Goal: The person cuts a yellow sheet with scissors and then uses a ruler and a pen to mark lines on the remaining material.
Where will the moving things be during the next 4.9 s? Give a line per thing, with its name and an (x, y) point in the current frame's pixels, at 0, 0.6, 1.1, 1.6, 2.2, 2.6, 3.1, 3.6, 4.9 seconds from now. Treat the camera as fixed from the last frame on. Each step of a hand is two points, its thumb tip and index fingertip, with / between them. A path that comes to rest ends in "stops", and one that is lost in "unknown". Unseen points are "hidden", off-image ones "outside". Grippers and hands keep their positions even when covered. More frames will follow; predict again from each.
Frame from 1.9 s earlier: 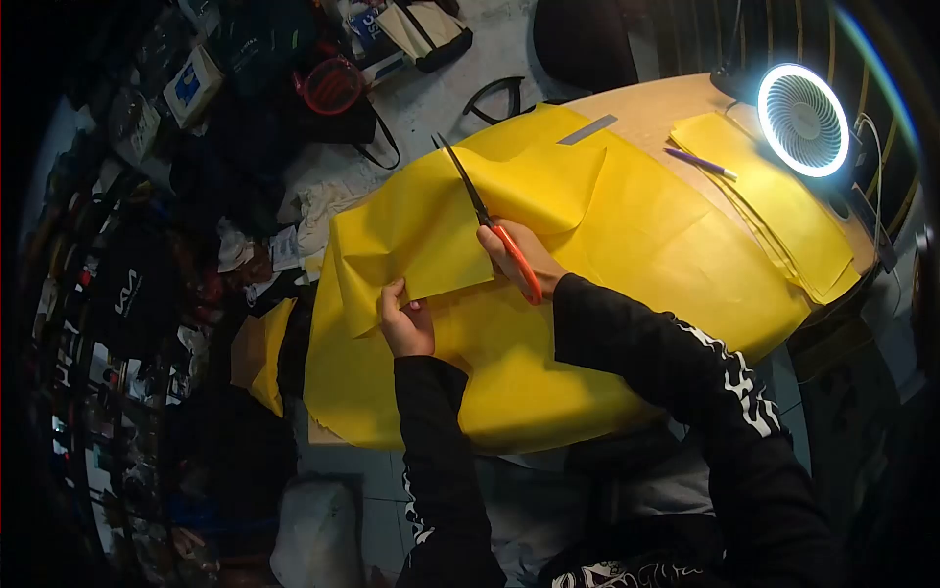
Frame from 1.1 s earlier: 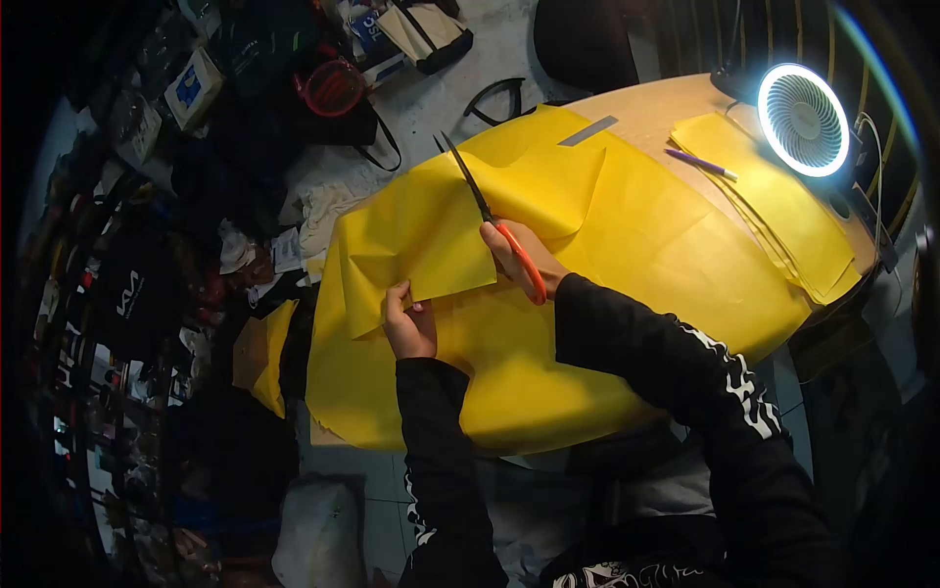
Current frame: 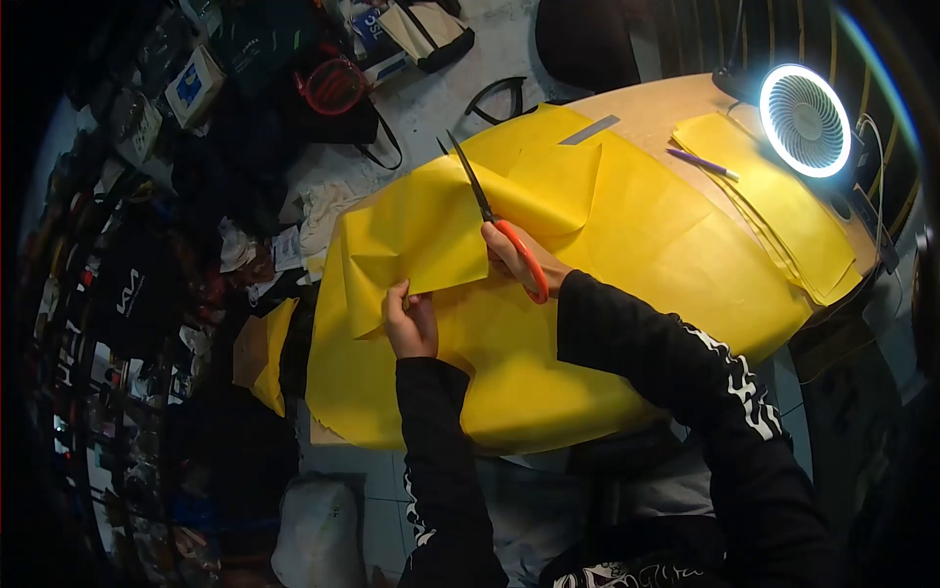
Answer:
red-handled scissors: (493, 222) (491, 224) (503, 206) (525, 181) (492, 166) (468, 117) (485, 127) (489, 123) (461, 164)
rectangular yellow sheet piece: (421, 235) (417, 233) (444, 237) (485, 205) (441, 193) (461, 205) (456, 216) (461, 220) (439, 258)
curled yellow sheet offcut: (539, 191) (539, 193) (541, 180) (555, 162) (487, 117) (487, 93) (471, 89) (471, 84) (462, 115)
left hand: (400, 282)/(404, 288) (393, 279)/(401, 278) (403, 293)/(408, 285) (466, 121)/(465, 132) (349, 111)/(355, 131) (327, 112)/(336, 144) (317, 121)/(326, 150) (309, 132)/(307, 152) (254, 199)/(256, 198)
right hand: (478, 226)/(496, 258) (474, 226)/(492, 259) (483, 222)/(500, 228) (509, 196)/(513, 204) (477, 179)/(500, 204) (486, 116)/(502, 167) (491, 136)/(527, 162) (523, 164)/(532, 152) (548, 261)/(493, 185)

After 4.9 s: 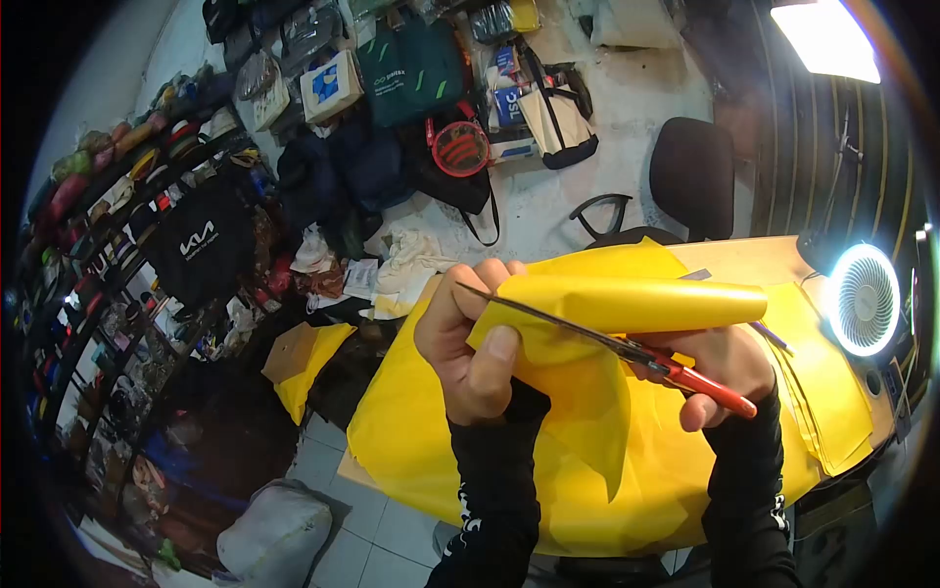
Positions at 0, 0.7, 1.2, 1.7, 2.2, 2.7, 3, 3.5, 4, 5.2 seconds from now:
red-handled scissors: (639, 356) (653, 361) (652, 371) (652, 368) (648, 368) (653, 366) (657, 372) (653, 372) (644, 368) (646, 367)
left hand: (507, 338)/(487, 323) (515, 330)/(484, 322) (511, 357)/(484, 331) (522, 337)/(486, 326) (512, 346)/(483, 329) (516, 339)/(477, 332) (494, 340)/(461, 338) (508, 345)/(475, 343) (499, 344)/(467, 337) (524, 349)/(487, 347)
right hand: (688, 455)/(640, 362) (745, 431)/(654, 382) (754, 464)/(639, 374) (735, 475)/(626, 367) (716, 467)/(630, 367) (711, 457)/(645, 369) (719, 451)/(659, 385) (711, 465)/(640, 373) (692, 466)/(637, 366) (708, 450)/(639, 369)

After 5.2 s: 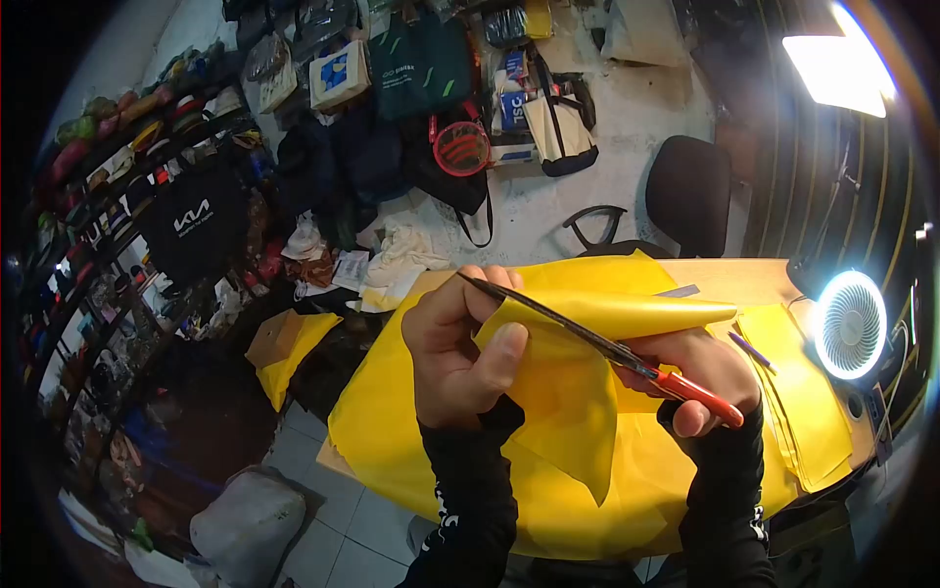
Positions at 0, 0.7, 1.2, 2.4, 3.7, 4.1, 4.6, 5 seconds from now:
red-handled scissors: (634, 365) (626, 362) (627, 358) (673, 244) (771, 246) (758, 254) (714, 243) (714, 264)
rectangular yellow sheet piece: (564, 404) (557, 398) (557, 397) (593, 313) (645, 287) (625, 310) (566, 308) (548, 321)
curled yellow sheet offcut: (632, 313) (630, 307) (631, 302) (649, 405) stops
left hand: (522, 335)/(484, 333) (517, 335)/(490, 330) (531, 328)/(516, 328) (525, 215)/(520, 229) (601, 283)/(603, 269) (602, 275)/(608, 267) (512, 246)/(513, 248) (482, 261)/(481, 257)
right hand: (694, 442)/(626, 369) (675, 428)/(631, 381) (677, 402)/(642, 383) (655, 291)/(640, 274) (752, 214)/(753, 222) (721, 221)/(726, 225) (703, 264)/(702, 272) (726, 303)/(708, 304)

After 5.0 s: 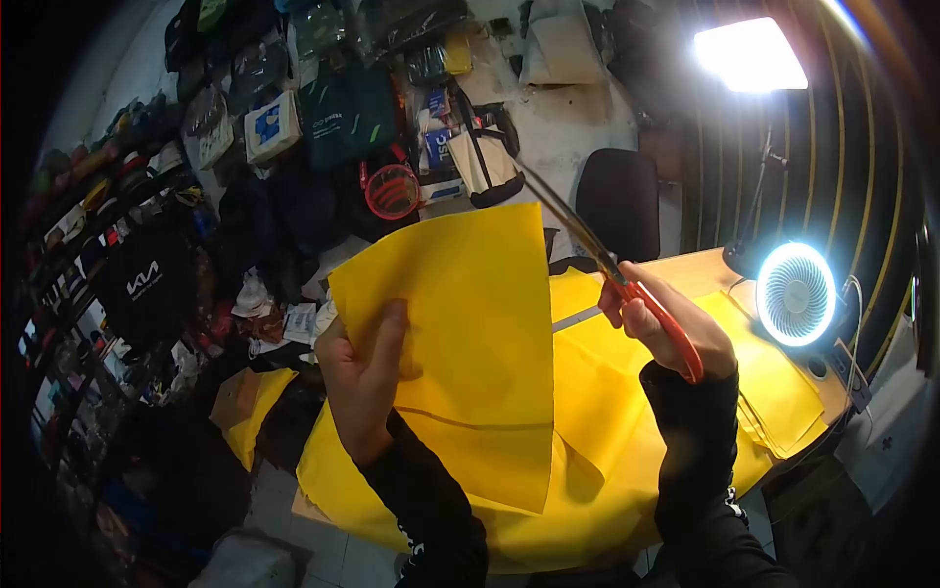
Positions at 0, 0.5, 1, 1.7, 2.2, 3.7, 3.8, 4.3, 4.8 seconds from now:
red-handled scissors: (614, 275) (612, 287) (637, 306) (630, 322) (629, 323) (609, 318) (605, 316) (613, 318) (614, 309)
rectangular yellow sheet piece: (463, 353) (473, 356) (471, 377) (458, 389) (458, 390) (454, 384) (451, 384) (435, 388) (446, 394)
left hand: (395, 308)/(396, 304) (413, 311)/(406, 310) (416, 337)/(418, 325) (402, 343)/(406, 327) (403, 346)/(406, 329) (393, 342)/(395, 330) (390, 341)/(392, 326) (367, 351)/(370, 338) (374, 359)/(376, 344)
right hand: (623, 309)/(620, 311) (625, 316)/(621, 323) (669, 344)/(643, 339) (683, 396)/(644, 344) (679, 402)/(645, 343) (681, 429)/(619, 333) (690, 424)/(607, 331) (713, 411)/(618, 336) (708, 396)/(616, 331)

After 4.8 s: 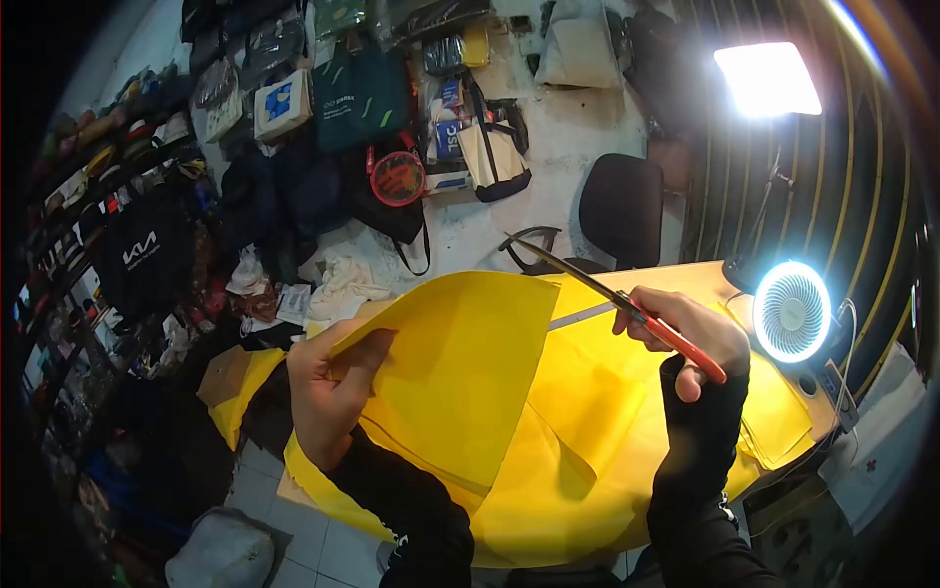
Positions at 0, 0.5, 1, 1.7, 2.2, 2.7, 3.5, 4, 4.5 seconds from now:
red-handled scissors: (629, 306) (620, 267) (647, 330) (629, 573) (625, 547) (626, 551) (646, 564) (675, 556) (718, 533)
rectangular yellow sheet piece: (455, 379) (482, 404) (409, 488) (503, 529) (481, 534) (483, 526) (510, 538) (539, 545) (548, 534)
left hand: (385, 339)/(387, 324) (424, 345)/(430, 330) (437, 457)/(440, 440) (546, 500)/(565, 453) (540, 536)/(547, 505) (558, 569)/(570, 561) (591, 581)/(591, 569) (500, 576)/(506, 562) (433, 539)/(433, 518)
right hand: (718, 392)/(625, 329) (591, 319)/(604, 300) (652, 336)/(628, 384) (596, 578)/(615, 580) (587, 553)/(608, 554) (592, 558)/(606, 557) (613, 570)/(630, 565) (638, 567)/(656, 561) (673, 542)/(695, 540)

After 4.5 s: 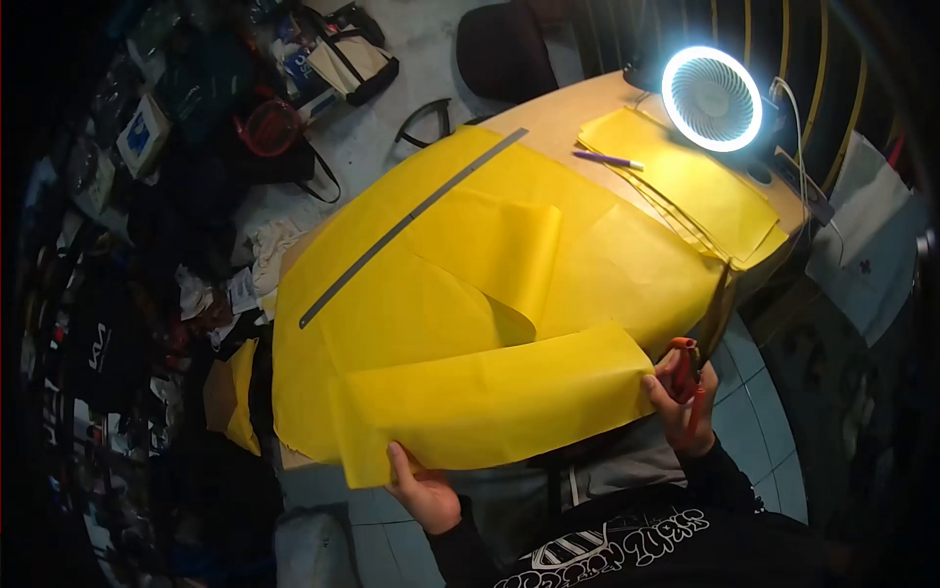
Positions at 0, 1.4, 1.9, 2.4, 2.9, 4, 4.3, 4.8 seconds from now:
red-handled scissors: (696, 357) (620, 295) (596, 300) (586, 290) (540, 243) (584, 215) (627, 210) (724, 282)
rectangular yellow sheet piece: (492, 404) (525, 271) (507, 260) (470, 241) (370, 161) (441, 314) (480, 275) (699, 111)
curled yellow sheet offcut: (496, 257) (490, 207) (467, 204) (411, 168) outside (390, 286) (350, 247) outside
left hand: (388, 448)/(385, 425) (459, 232)/(418, 216) (443, 235)/(417, 211) (368, 230)/(374, 212) outside (332, 349)/(329, 329) (347, 295)/(339, 258) outside
right hand: (646, 378)/(670, 371) (599, 318)/(620, 296) (594, 325)/(606, 302) (584, 316)/(604, 291) (554, 240)/(527, 275) (564, 265)/(591, 249) (606, 260)/(629, 247) (740, 235)/(718, 243)

